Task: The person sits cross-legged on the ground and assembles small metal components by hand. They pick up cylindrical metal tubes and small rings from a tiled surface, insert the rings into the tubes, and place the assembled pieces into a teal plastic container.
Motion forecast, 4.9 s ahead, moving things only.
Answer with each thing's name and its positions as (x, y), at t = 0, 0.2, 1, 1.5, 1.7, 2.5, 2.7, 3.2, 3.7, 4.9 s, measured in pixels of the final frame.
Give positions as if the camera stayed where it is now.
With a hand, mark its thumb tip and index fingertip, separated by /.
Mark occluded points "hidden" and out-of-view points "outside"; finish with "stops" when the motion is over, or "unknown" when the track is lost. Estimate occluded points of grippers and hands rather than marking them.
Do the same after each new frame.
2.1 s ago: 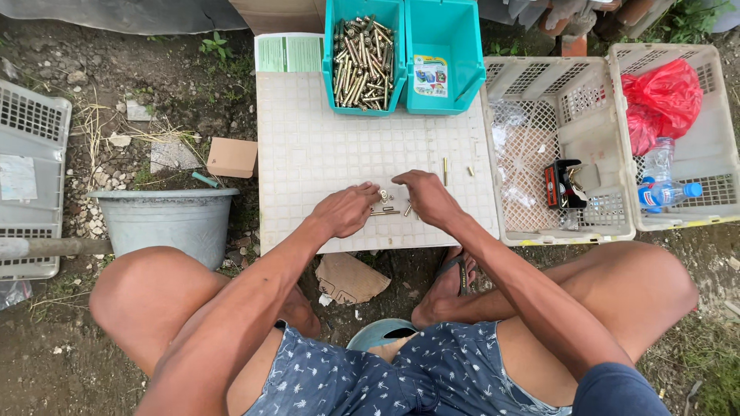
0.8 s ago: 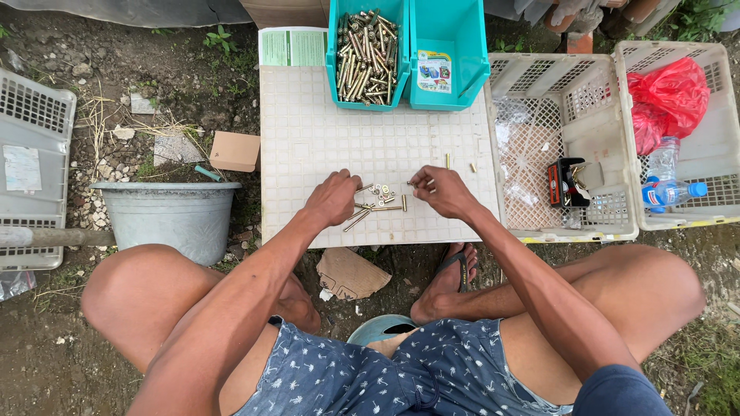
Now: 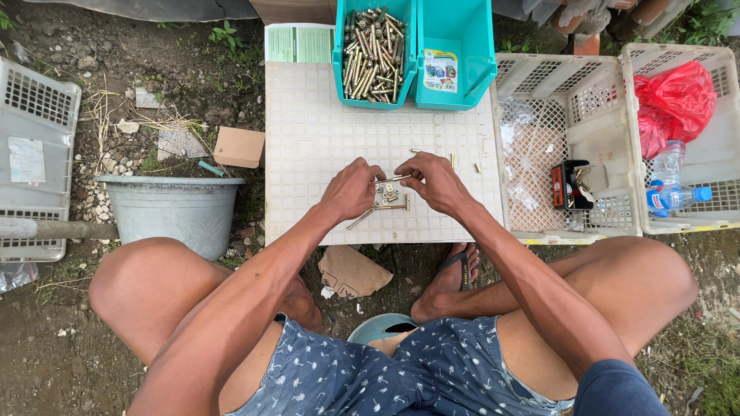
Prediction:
brass anchor bolt: (390, 179) (386, 180) (363, 166) (355, 166) (359, 165) (378, 161) (377, 161) (374, 170) (363, 161) (367, 160)
short brass sleeve: (416, 150) (416, 150) (413, 141) (411, 137) (411, 135) (388, 155) (385, 155) (397, 162) hidden hidden
left hand: (369, 185)/(379, 183) (373, 187)/(385, 173) (369, 168)/(372, 172) (356, 171)/(361, 171) (359, 170)/(364, 170) (373, 167)/(380, 164) (375, 167)/(379, 165) (369, 166)/(374, 165) (371, 161)/(378, 162) (379, 159)/(379, 160)
right hand: (404, 181)/(398, 172) (396, 181)/(385, 170) (412, 135)/(408, 111) (417, 130)/(413, 118) (407, 140)/(410, 130) (389, 152)/(388, 146) (383, 160)/(387, 151) (394, 168)/(390, 165) (390, 189)/(388, 186) (380, 169)/(379, 160)

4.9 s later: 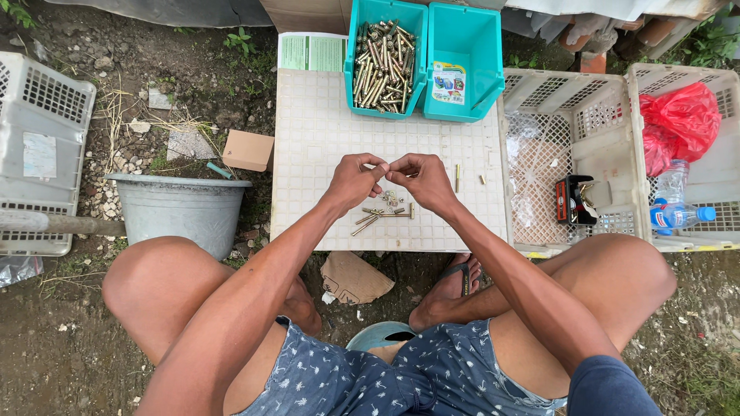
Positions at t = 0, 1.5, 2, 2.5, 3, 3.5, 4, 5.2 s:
brass anchor bolt: (375, 169) (381, 176) (393, 178) (401, 175) (412, 170) (408, 182) (400, 185) (397, 183)
left hand: (386, 168)/(387, 170) (388, 174)/(389, 183) (393, 176)/(395, 185) (400, 177)/(406, 173) (404, 172)/(409, 176) (390, 184)/(398, 187) (384, 185)/(392, 189) (382, 185)/(388, 185)
right hand: (387, 178)/(387, 169) (402, 194)/(398, 184) (404, 185)/(401, 175) (413, 169)/(412, 182) (424, 164)/(419, 167) (413, 185)/(425, 181) (415, 174)/(413, 215) (412, 179)/(414, 207)

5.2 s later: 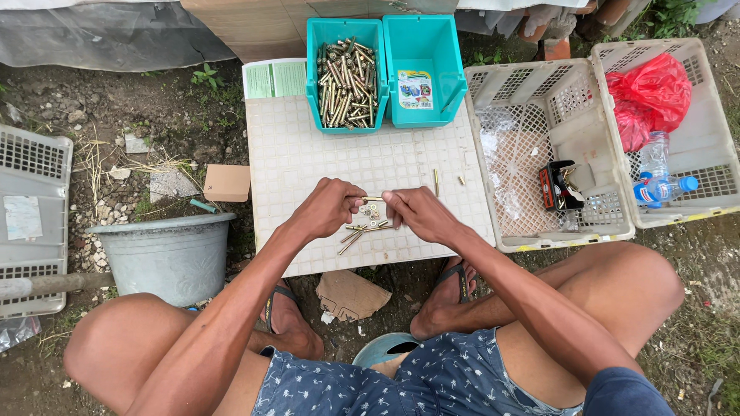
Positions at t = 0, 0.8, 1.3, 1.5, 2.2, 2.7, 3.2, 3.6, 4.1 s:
left hand: (358, 203)/(365, 201) (355, 198)/(356, 207) (356, 193)/(357, 199) (353, 192)/(359, 198) (329, 212)/(332, 193) (324, 216)/(323, 202) (342, 233)/(342, 226) (347, 234)/(347, 225) (357, 225)/(355, 223)
right hand: (383, 195)/(389, 221) (385, 196)/(401, 214) (385, 187)/(394, 217) (386, 183)/(394, 216) (378, 227)/(378, 236) (377, 187)/(374, 188) (377, 220)/(378, 213) (378, 215)/(380, 211) (381, 221)/(383, 213)

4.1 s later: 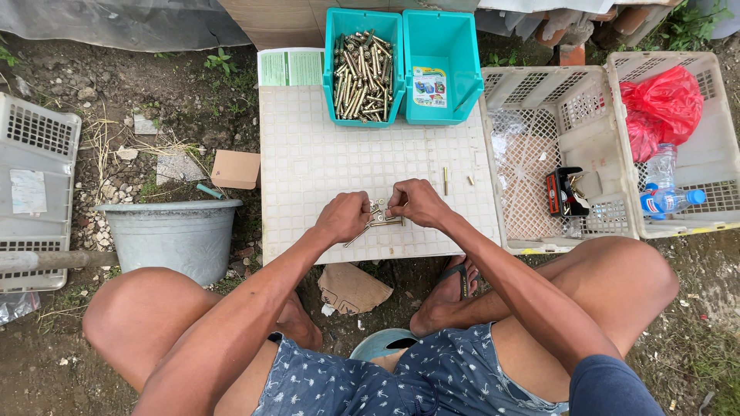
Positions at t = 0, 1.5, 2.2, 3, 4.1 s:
thin metal bolt: hidden (357, 182) (374, 184) (339, 170) (357, 135)
brass anchor bolt: hidden (413, 189) (412, 179) (384, 171) (355, 178)
left hand: (366, 216)/(364, 215) (371, 189)/(366, 185) (368, 187)/(365, 183) (331, 175)/(341, 169) (355, 181)/(364, 184)
right hand: (389, 214)/(392, 206) (391, 200)/(400, 196) (388, 190)/(397, 186) (366, 179)/(371, 176) (396, 222)/(394, 219)

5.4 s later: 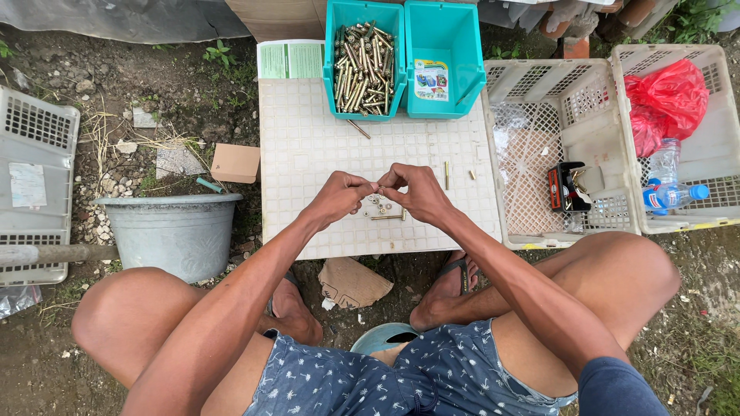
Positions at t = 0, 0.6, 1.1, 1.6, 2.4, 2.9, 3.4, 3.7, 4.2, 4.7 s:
brass anchor bolt: (370, 187) (371, 176) (365, 174) (362, 182) (358, 193) (377, 176) stops
left hand: (374, 188)/(379, 193) (372, 176)/(378, 181) (370, 172)/(370, 179) (355, 177)/(357, 182) (361, 192)/(363, 199) (380, 175)/(382, 184) (380, 171)/(382, 182) (379, 169)/(379, 184) (371, 164)/(370, 187) (369, 164)/(366, 187)
right hand: (383, 193)/(387, 189) (384, 178)/(384, 172) (374, 184)/(368, 171) (387, 191)/(383, 186) (384, 208)/(384, 204) (385, 177)/(383, 171) stops

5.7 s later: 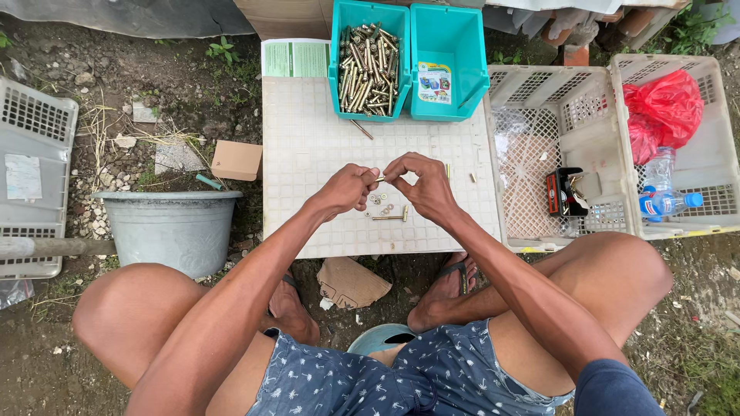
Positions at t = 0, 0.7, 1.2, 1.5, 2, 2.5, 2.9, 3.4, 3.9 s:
left hand: (378, 168)/(375, 187) (377, 173)/(372, 190) (376, 176)/(373, 191) (377, 175)/(372, 190) (378, 169)/(376, 191) (368, 164)/(369, 184) (368, 158)/(365, 182) stops
right hand: (386, 179)/(384, 179) (387, 184)/(383, 179) (386, 186)/(385, 183) (384, 186)/(384, 182) (384, 186)/(388, 180) (385, 180)/(393, 161) (383, 184)/(391, 166) (384, 184)/(399, 186) (386, 171)/(388, 198)

